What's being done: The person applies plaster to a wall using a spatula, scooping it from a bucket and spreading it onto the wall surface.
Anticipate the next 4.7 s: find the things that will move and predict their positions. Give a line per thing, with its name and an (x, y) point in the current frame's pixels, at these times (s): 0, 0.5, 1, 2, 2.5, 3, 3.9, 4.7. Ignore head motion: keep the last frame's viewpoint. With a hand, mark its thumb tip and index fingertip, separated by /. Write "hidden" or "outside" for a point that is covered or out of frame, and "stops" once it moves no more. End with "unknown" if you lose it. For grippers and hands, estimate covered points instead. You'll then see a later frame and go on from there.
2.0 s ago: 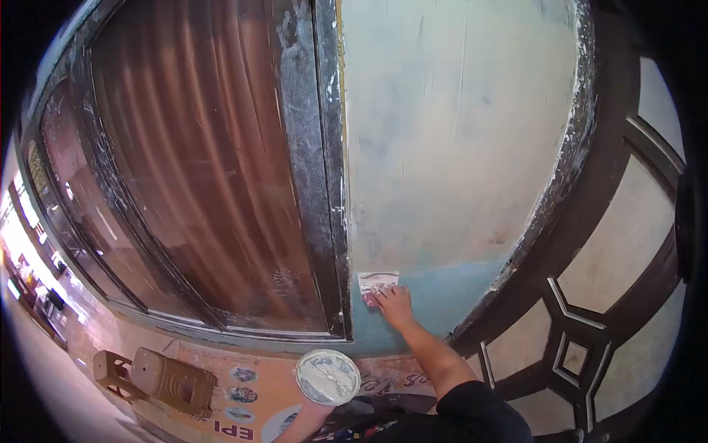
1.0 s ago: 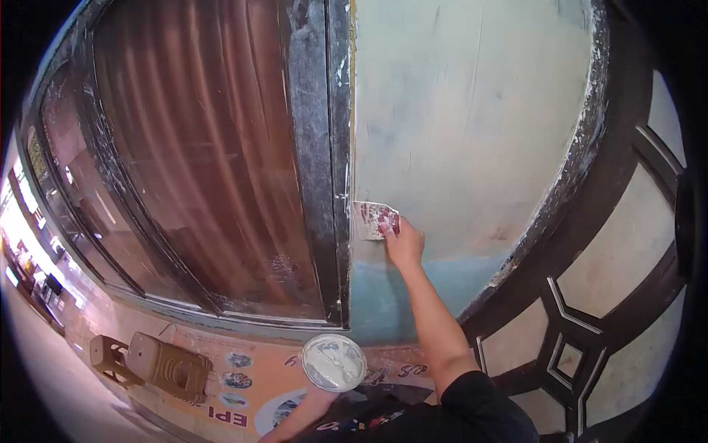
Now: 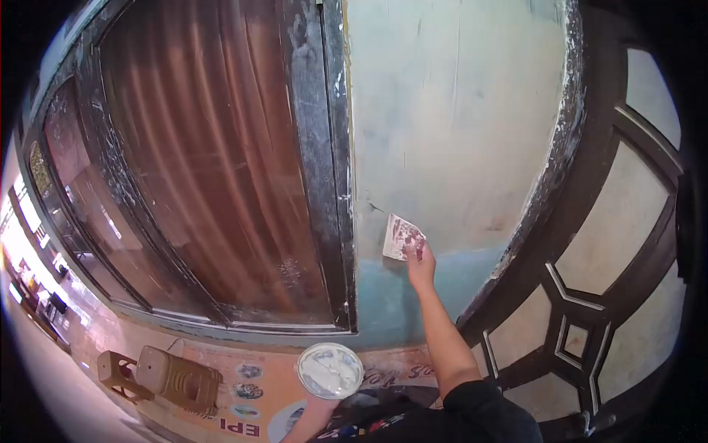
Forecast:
red plaster spatula: (403, 238) (473, 75) outside (419, 264) (429, 198) (442, 125) outside (419, 229)
small round plaster bucket: (330, 371) (359, 338) (384, 307) (384, 344) (373, 346) (375, 332) (379, 306) (397, 264)
left hand: (294, 366)/(325, 348) (320, 332)/(351, 314) (349, 306)/(374, 285) (350, 337)/(379, 322) (338, 341)/(368, 324) unknown
right hand: (409, 243)/(412, 238) (485, 93)/(488, 87) outside (422, 280)/(419, 268) (445, 213)/(442, 200) outside outside (433, 234)/(428, 214)

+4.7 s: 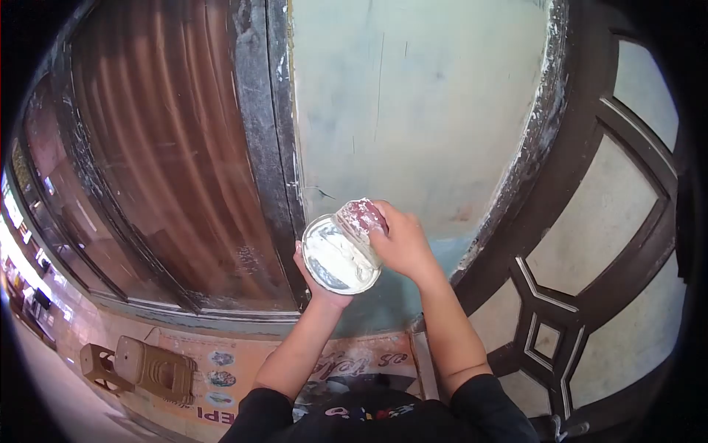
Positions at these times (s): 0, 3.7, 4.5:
red plaster spatula: (361, 220) outside (520, 2)
small round plaster bucket: (340, 256) hidden (403, 233)
right hand: (376, 226)/(372, 204) (524, 0)/outside (526, 19)/(518, 5)

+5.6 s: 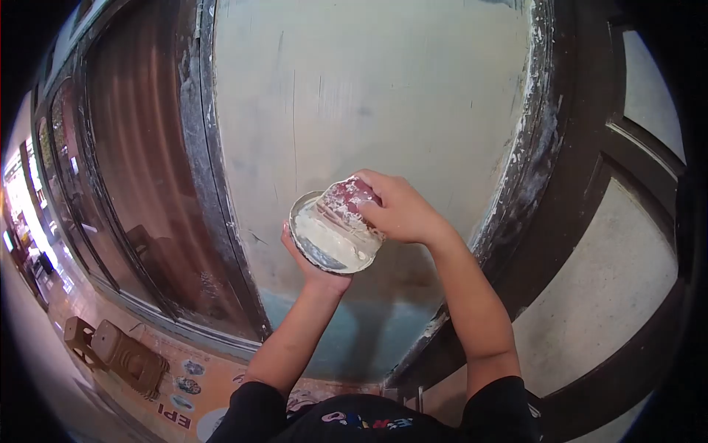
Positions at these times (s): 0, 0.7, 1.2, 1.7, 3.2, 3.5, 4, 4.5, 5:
red plaster spatula: (351, 208) (406, 65) outside outside outside outside (345, 179) (298, 216) (316, 220)
small round plaster bucket: (331, 234) (304, 223) (278, 223) (284, 234) (302, 263) (298, 254) (292, 252) (298, 247) (313, 245)
left hand: (284, 223)/(322, 197) (255, 215)/(292, 191) (232, 216)/(271, 191) (240, 223)/(286, 201) (268, 244)/(307, 241) (265, 231)/(306, 230) (255, 236)/(293, 227) (263, 233)/(296, 223) (277, 230)/(312, 221)
right hand: (363, 205)/(353, 192) (427, 78)/(435, 67) outside outside outside (421, 9)/outside (364, 179)/(367, 165) (310, 225)/(304, 201) (331, 229)/(328, 205)

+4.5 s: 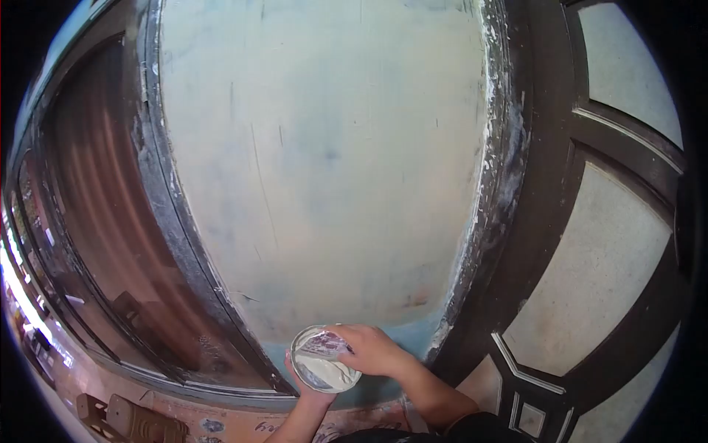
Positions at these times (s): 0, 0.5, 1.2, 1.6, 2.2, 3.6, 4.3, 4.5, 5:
red plaster spatula: (326, 344) (346, 345) (354, 319) (351, 326) (321, 320) (273, 308) (281, 320) (287, 323) (283, 330)
small round plaster bucket: (325, 360) (340, 357) (337, 352) (337, 364) (313, 359) (277, 338) (264, 337) (258, 335) (263, 337)
left hand: (285, 351)/(316, 333) (300, 348)/(331, 329) (292, 353)/(322, 329) (286, 364)/(326, 338) (267, 357)/(305, 334) (235, 321)/(282, 311) (228, 333)/(256, 315) (225, 335)/(251, 314) (244, 359)/(259, 324)
right hand: (342, 353)/(328, 325) (364, 353)/(354, 326) (368, 323)/(361, 296) (364, 322)/(359, 298) (336, 319)/(329, 297) (288, 308)/(275, 287) (293, 317)/(290, 290) (293, 323)/(290, 300) (290, 330)/(284, 318)

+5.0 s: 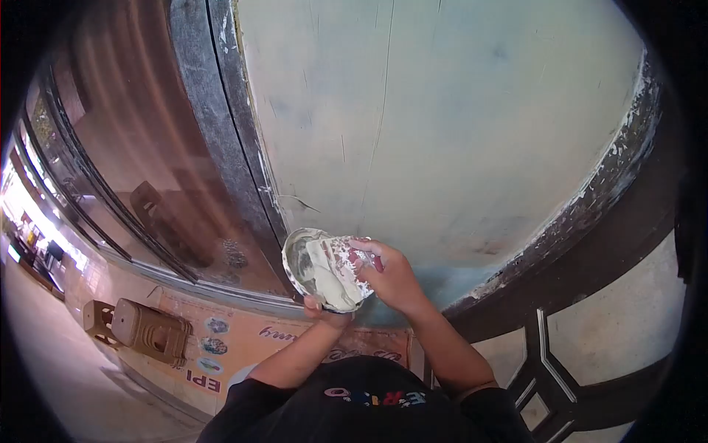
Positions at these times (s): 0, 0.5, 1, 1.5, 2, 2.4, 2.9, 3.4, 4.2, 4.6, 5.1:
red plaster spatula: (350, 264) (344, 242) (354, 250) (368, 243) (333, 255) (312, 272) (299, 264) (293, 275) (314, 221) (326, 229) (335, 231)
small round plaster bucket: (322, 270) (326, 275) (329, 279) (324, 280) (302, 286) (286, 293) (263, 282) (263, 277) (259, 278) (257, 279) (261, 284)
right hand: (359, 265)/(352, 247) (369, 260)/(386, 210) (373, 261)/(386, 254) (380, 263)/(387, 264) (351, 275)/(363, 270) (326, 280)/(334, 273) (310, 281)/(313, 276) (313, 273)/(310, 261) (327, 229)/(339, 236) (339, 235)/(350, 239) (349, 238)/(360, 242)

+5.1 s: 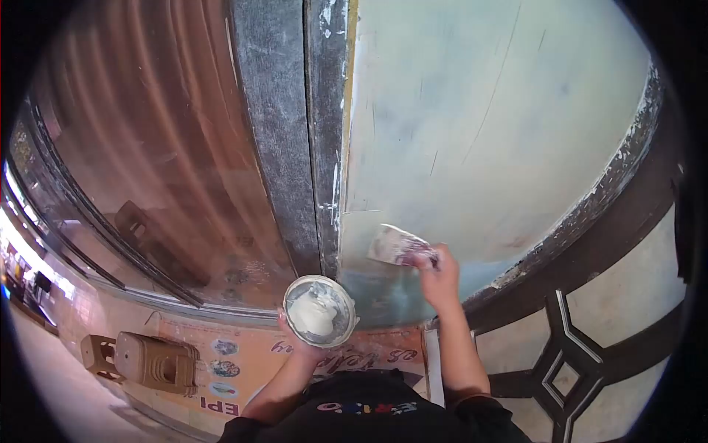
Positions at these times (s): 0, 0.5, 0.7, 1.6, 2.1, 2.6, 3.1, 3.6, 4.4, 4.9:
red plaster spatula: (399, 246) (383, 261) (381, 255) (387, 253) (397, 232) (451, 233) (491, 255) (506, 283) (498, 245) (493, 245)
small round plaster bucket: (319, 311) hidden hidden (330, 324) (347, 323) (372, 324) (417, 317) (456, 300) (451, 312) (442, 306)
right hand: (417, 251)/(424, 254) (403, 268)/(409, 268) (397, 262)/(403, 263) (404, 261)/(410, 263) (418, 238)/(421, 239) (467, 238)/(469, 241) (510, 263)/(504, 261) (536, 276)/(513, 273) (516, 252)/(513, 238) (510, 258)/(512, 242)

